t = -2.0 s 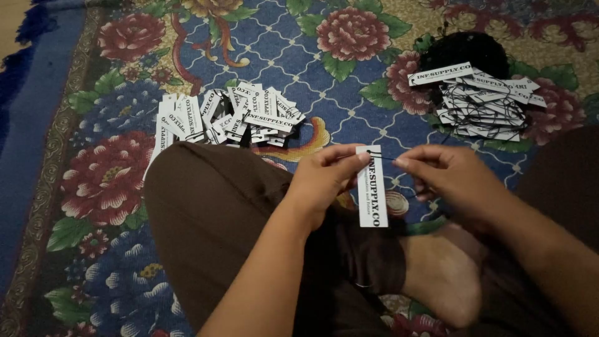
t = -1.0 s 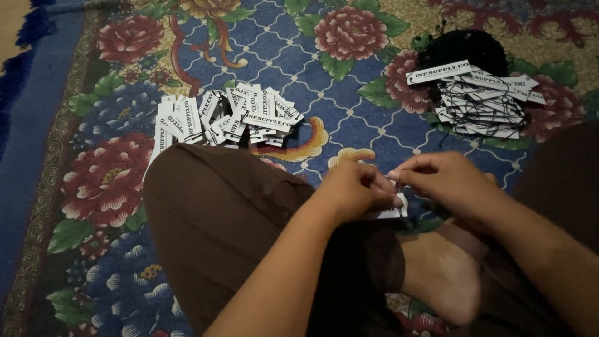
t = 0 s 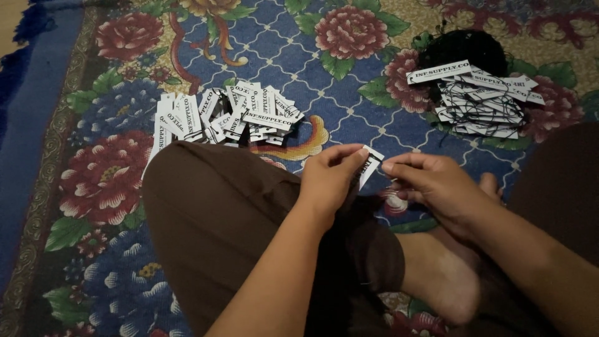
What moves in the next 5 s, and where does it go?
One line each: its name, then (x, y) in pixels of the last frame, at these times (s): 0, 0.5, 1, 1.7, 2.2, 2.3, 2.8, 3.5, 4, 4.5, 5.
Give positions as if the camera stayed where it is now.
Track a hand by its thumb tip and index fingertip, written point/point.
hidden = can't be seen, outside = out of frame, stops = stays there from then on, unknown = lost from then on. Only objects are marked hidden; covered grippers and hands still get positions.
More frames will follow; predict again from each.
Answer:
white INF.SUPPLY.CO hang tag with black string: (366, 173) (364, 174) (365, 176) (380, 205) (377, 221) (374, 218) (369, 207) (370, 192) (369, 204) (371, 199) (371, 197)
left hand: (369, 155)/(364, 149) (366, 155)/(363, 148) (364, 146)/(366, 140) (389, 191)/(379, 192) (394, 209)/(369, 203) (390, 202)/(363, 199) (373, 176)/(374, 175) (370, 174)/(370, 163) (373, 174)/(368, 155) (374, 181)/(376, 168) (372, 178)/(373, 163)
right hand: (387, 168)/(384, 166) (382, 170)/(379, 169) (395, 161)/(385, 167) (396, 183)/(385, 181) (392, 196)/(376, 188) (391, 191)/(376, 178) (380, 176)/(376, 164) (384, 171)/(380, 159) (381, 174)/(380, 156) (384, 178)/(391, 160) (386, 174)/(396, 151)

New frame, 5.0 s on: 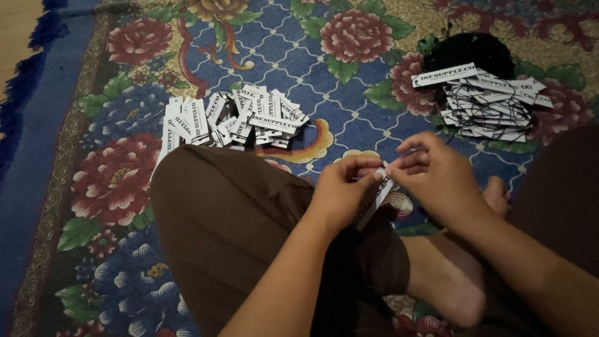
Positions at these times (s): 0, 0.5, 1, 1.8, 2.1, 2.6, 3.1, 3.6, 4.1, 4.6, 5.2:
white INF.SUPPLY.CO hang tag with black string: (376, 198) (375, 199) (377, 197) (357, 166) (286, 118) (279, 123) stops
white INF.SUPPLY.CO hang tag with black string: (444, 75) (444, 75) (444, 75) (444, 75) (444, 75) (444, 75) (444, 75) (437, 80) (441, 72) (363, 128) (379, 123)
left hand: (377, 178)/(378, 164) (381, 176)/(381, 159) (381, 174)/(379, 162) (347, 141)/(344, 146) (260, 121)/(267, 111) (282, 145)/(278, 155) (295, 136)/(302, 142) (317, 139)/(328, 146) (321, 138)/(332, 138) (345, 144)/(340, 139) (347, 150)/(352, 147)
right hand: (391, 175)/(401, 151) (389, 176)/(406, 146) (391, 178)/(396, 146) (389, 165)/(393, 145) (395, 161)/(398, 143) (399, 163)/(403, 142) (431, 122)/(430, 110) (466, 79)/(470, 85) (492, 116)/(482, 91) (414, 147)/(401, 130) (433, 142)/(417, 129)

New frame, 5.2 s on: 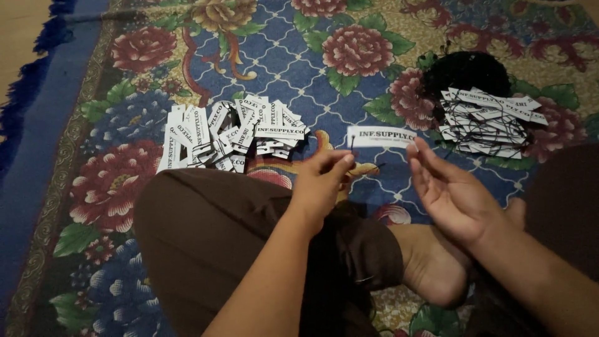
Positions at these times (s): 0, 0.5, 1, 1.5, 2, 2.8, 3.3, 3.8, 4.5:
white INF.SUPPLY.CO hang tag with black string: (382, 138) (387, 155) (393, 173) (405, 154) (422, 144) (415, 182) (410, 195) (404, 192) (412, 171)
left hand: (349, 162)/(354, 159) (380, 181)/(376, 175) (370, 172)/(373, 170) (388, 188)/(388, 180) (387, 187)/(387, 182) (368, 195)/(370, 200) (368, 205)/(376, 210) (375, 191)/(366, 202) (384, 183)/(381, 179)
right hand: (433, 156)/(418, 142) (418, 159)/(416, 160) (395, 162)/(387, 151) (400, 163)/(412, 157) (395, 159)/(406, 157) (400, 199)/(394, 190) (399, 216)/(394, 212) (390, 213)/(391, 203) (394, 173)/(400, 183)

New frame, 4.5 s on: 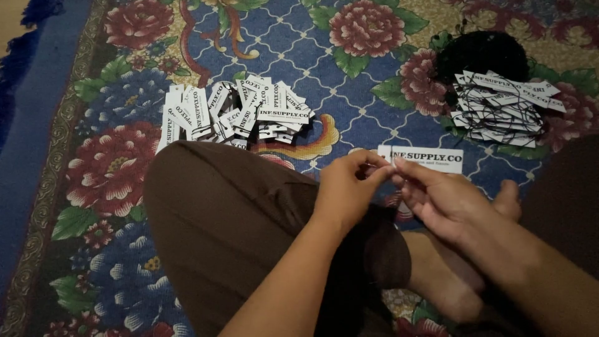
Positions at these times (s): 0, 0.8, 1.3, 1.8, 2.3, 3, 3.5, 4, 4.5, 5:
white INF.SUPPLY.CO hang tag with black string: (420, 159) (414, 159) (417, 182) (406, 170) (414, 159) (412, 161) (418, 180) (411, 168) (406, 162) (401, 160)
left hand: (390, 172)/(387, 168) (387, 186)/(385, 191) (380, 195)/(373, 198) (370, 167)/(365, 175) (380, 167)/(377, 171) (370, 165)/(376, 162) (382, 181)/(385, 180) (375, 176)/(372, 169) (380, 175)/(375, 170) (390, 181)/(391, 175)
right hand: (400, 161)/(406, 171) (414, 172)/(406, 172) (413, 204)/(410, 201) (393, 180)/(411, 182) (399, 154)/(400, 167) (411, 162)/(404, 167) (413, 191)/(411, 198) (399, 174)/(404, 184) (392, 175)/(395, 174) (400, 173)/(408, 169)

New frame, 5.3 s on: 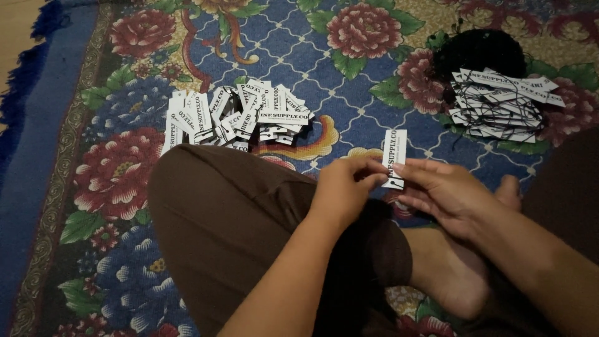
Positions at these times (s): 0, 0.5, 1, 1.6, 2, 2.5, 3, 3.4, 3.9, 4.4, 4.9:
white INF.SUPPLY.CO hang tag with black string: (394, 159) (399, 158) (394, 159) (374, 140) (375, 138) (376, 139) (383, 139) stops
left hand: (382, 182)/(385, 175) (380, 177)/(379, 176) (383, 182)/(383, 181) (374, 168)/(377, 165) (368, 159)/(372, 157) (374, 166)/(371, 165) (376, 170)/(375, 158) (374, 171)/(374, 159) (375, 168)/(375, 160) (375, 171)/(372, 158) (376, 172)/(378, 160)
right hand: (397, 168)/(402, 165) (392, 181)/(395, 171) (396, 181)/(398, 162) (403, 166)/(397, 150) stops

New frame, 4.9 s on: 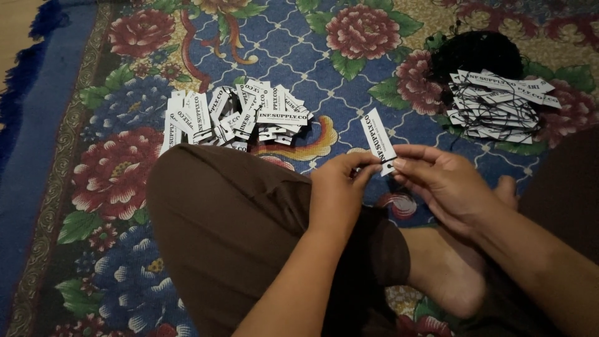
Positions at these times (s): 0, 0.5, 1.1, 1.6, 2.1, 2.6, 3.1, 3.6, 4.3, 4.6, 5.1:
white INF.SUPPLY.CO hang tag with black string: (379, 140) (376, 141) (386, 156) (382, 160) (377, 169) (380, 161) (377, 166) (372, 157) (273, 127) stops
left hand: (374, 173)/(375, 161) (384, 170)/(378, 168) (382, 188)/(380, 181) (380, 176)/(367, 174) (368, 186)/(369, 188) (371, 176)/(369, 179) (371, 184)/(368, 189) (367, 162)/(362, 158) (279, 129)/(295, 145) (331, 132)/(336, 142) (335, 149)/(343, 149)
right hand: (404, 166)/(393, 153) (396, 168)/(388, 155) (393, 180)/(390, 173) (384, 182)/(384, 174) (389, 188)/(389, 178) (388, 182)/(389, 174) (388, 187)/(388, 176) (389, 178)/(388, 168) (402, 165)/(403, 153) (416, 157)/(418, 146) (500, 122)/(492, 101)

